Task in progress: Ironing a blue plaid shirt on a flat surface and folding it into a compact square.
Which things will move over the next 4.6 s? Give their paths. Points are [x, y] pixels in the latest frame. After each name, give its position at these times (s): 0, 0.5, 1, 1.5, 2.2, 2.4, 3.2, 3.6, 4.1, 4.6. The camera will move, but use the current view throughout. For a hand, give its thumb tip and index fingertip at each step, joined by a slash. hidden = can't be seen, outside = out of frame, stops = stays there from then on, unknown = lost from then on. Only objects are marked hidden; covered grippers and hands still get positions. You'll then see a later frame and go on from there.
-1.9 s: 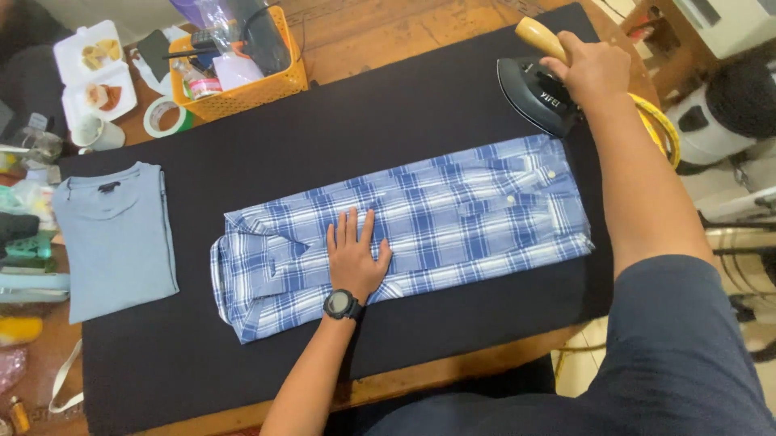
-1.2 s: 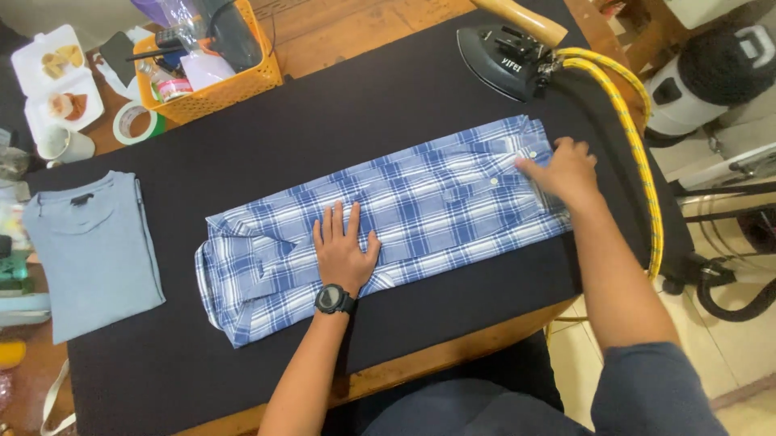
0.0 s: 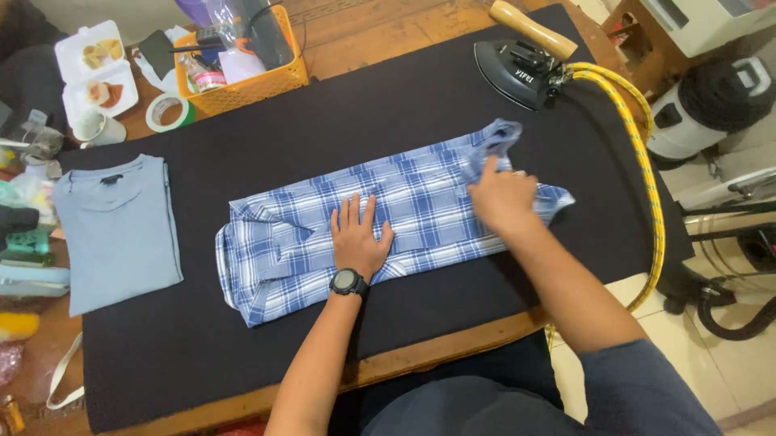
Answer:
blue plaid shirt: [388, 218] [378, 223] [369, 222] [366, 227] [364, 227] [364, 227] [364, 227] [364, 227] [370, 227] [339, 234]
left hand: [386, 224]/[374, 197] [384, 224]/[372, 198] [384, 224]/[372, 198] [385, 223]/[372, 195] [385, 224]/[373, 196] [385, 223]/[372, 196] [409, 225]/[395, 195] [366, 228]/[340, 200] [461, 217]/[454, 200] [371, 193]/[352, 190]
right hand: [472, 186]/[494, 169] [549, 176]/[580, 183] [484, 222]/[479, 174] [460, 173]/[465, 147] [463, 171]/[465, 145] [453, 194]/[451, 166] [450, 189]/[454, 162] [451, 190]/[455, 162] [478, 183]/[501, 176] [433, 224]/[425, 202]

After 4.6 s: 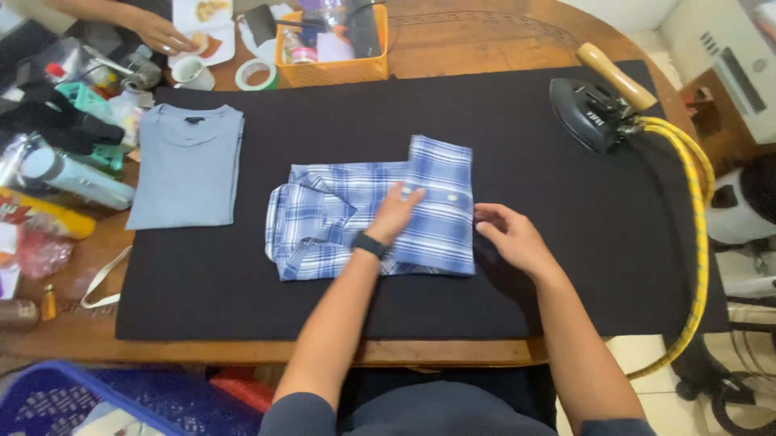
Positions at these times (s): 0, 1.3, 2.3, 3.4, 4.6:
blue plaid shirt: [382, 218] [428, 221] [427, 228] stops
black iron with wooden handle: [597, 104] [597, 104] [597, 104] [597, 104] [539, 165]
left hand: [423, 187]/[404, 182] [381, 215]/[366, 195] [411, 204]/[388, 178] [418, 233]/[402, 201] [418, 236]/[401, 205]
right hand: [478, 227]/[475, 206] [480, 231]/[506, 216] [434, 198]/[452, 173] [526, 190]/[553, 162] [546, 153]/[575, 155]

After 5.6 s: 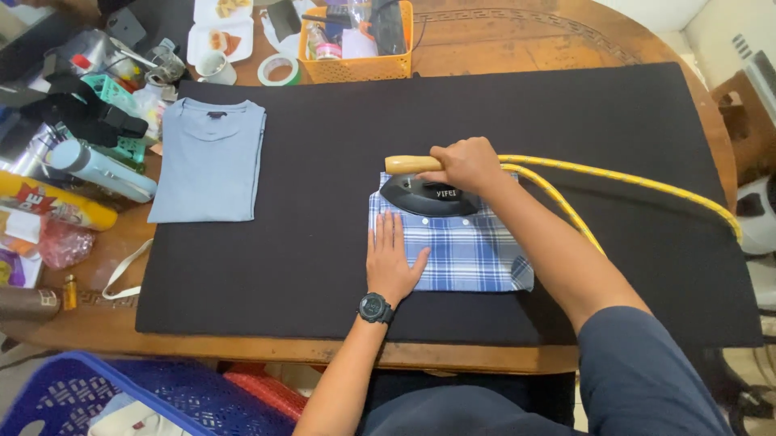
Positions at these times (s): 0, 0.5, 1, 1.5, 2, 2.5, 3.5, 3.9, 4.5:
blue plaid shirt: [451, 235] [451, 235] [451, 235] [451, 235] [451, 235] [451, 235] [451, 235] [450, 234] [433, 228]
black iron with wooden handle: [432, 188] [466, 177] [561, 175] [492, 251] [429, 267] [514, 266] [603, 189] [610, 192] [610, 192]
left hand: [429, 250]/[399, 216] [427, 249]/[398, 215] [400, 239]/[387, 216] [382, 238]/[384, 224] [357, 228]/[365, 221] [396, 242]/[393, 228] [433, 244]/[420, 213] [427, 242]/[419, 214] [411, 229]/[408, 210]
right hand: [420, 176]/[441, 163] [453, 163]/[476, 151] [561, 160]/[590, 155] [493, 259]/[517, 247] [416, 272]/[442, 260] [513, 271]/[541, 262] [599, 162]/[645, 176] [491, 224]/[519, 222] [436, 294]/[413, 290]

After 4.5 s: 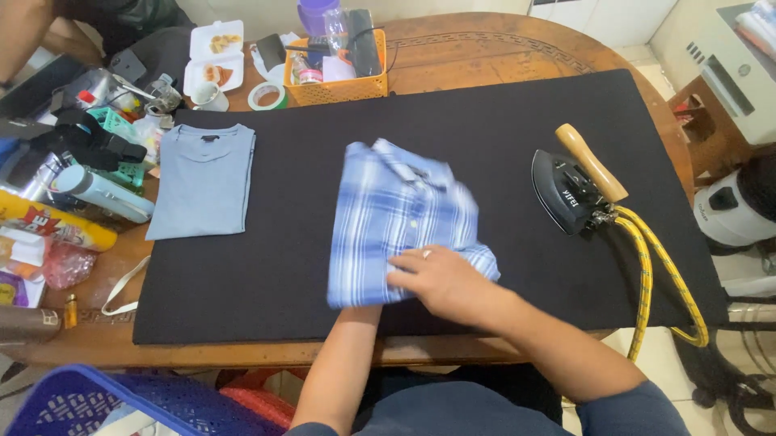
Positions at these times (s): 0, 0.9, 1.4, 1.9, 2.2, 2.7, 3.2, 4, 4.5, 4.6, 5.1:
blue plaid shirt: [406, 224] [423, 235] stops
black iron with wooden handle: [575, 184] [575, 184] [575, 184] [564, 184] [538, 204] [483, 224] [482, 201] [483, 218] [490, 206] [494, 220] [481, 265]
left hand: [390, 230]/[387, 213] [378, 193]/[370, 185] [390, 206]/[405, 189] [388, 208]/[398, 188] [389, 210]/[396, 189] [387, 209]/[391, 187] stops
right hand: [409, 281]/[388, 278] [448, 187]/[459, 180] [423, 208]/[434, 180] [559, 144]/[597, 128] [521, 178]/[549, 183] [469, 194]/[495, 196] [466, 168]/[494, 173] [465, 197]/[493, 194] [467, 181]/[491, 183] [471, 207]/[494, 205] [465, 272]/[485, 255]

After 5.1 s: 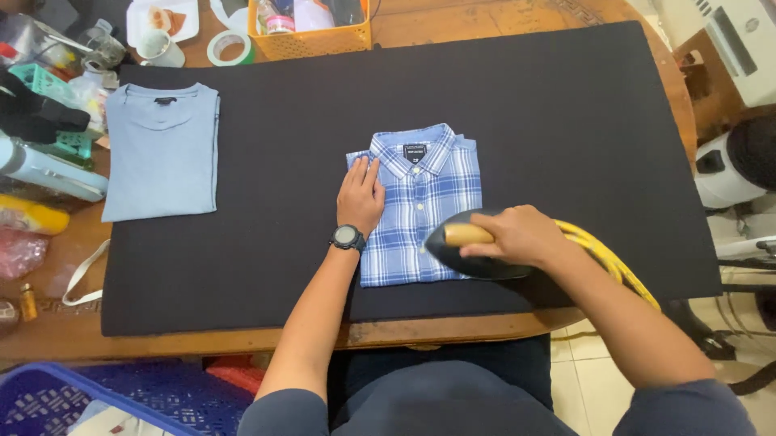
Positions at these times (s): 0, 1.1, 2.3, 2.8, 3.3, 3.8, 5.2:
black iron with wooden handle: [478, 243] [460, 205] [449, 196] [378, 187] [361, 197] [353, 223] [530, 137]
left hand: [375, 179]/[378, 159] [373, 179]/[376, 158] [324, 190]/[318, 174] [308, 193]/[309, 181] [276, 193]/[281, 183] [272, 196]/[279, 182] [356, 198]/[337, 195]
right hand: [463, 255]/[484, 235] [441, 192]/[466, 183] [434, 178]/[461, 172] [336, 175]/[368, 165] [321, 176]/[350, 171] [310, 205]/[337, 198] [498, 128]/[519, 112]

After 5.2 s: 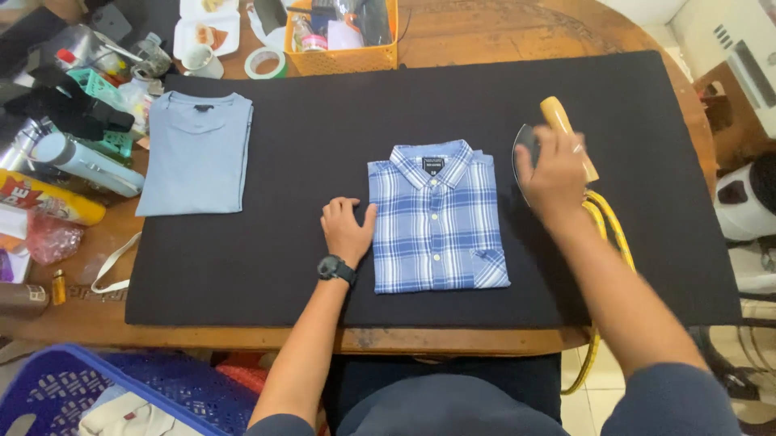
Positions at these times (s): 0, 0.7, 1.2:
blue plaid shirt: [435, 220] [385, 212] [187, 163]
black iron with wooden handle: [548, 157] [559, 171] [559, 171]
left hand: [375, 207]/[357, 203] [342, 201]/[334, 184] [140, 161]/[119, 149]
right hand: [517, 146]/[538, 131] [413, 200]/[422, 165] [218, 161]/[235, 121]

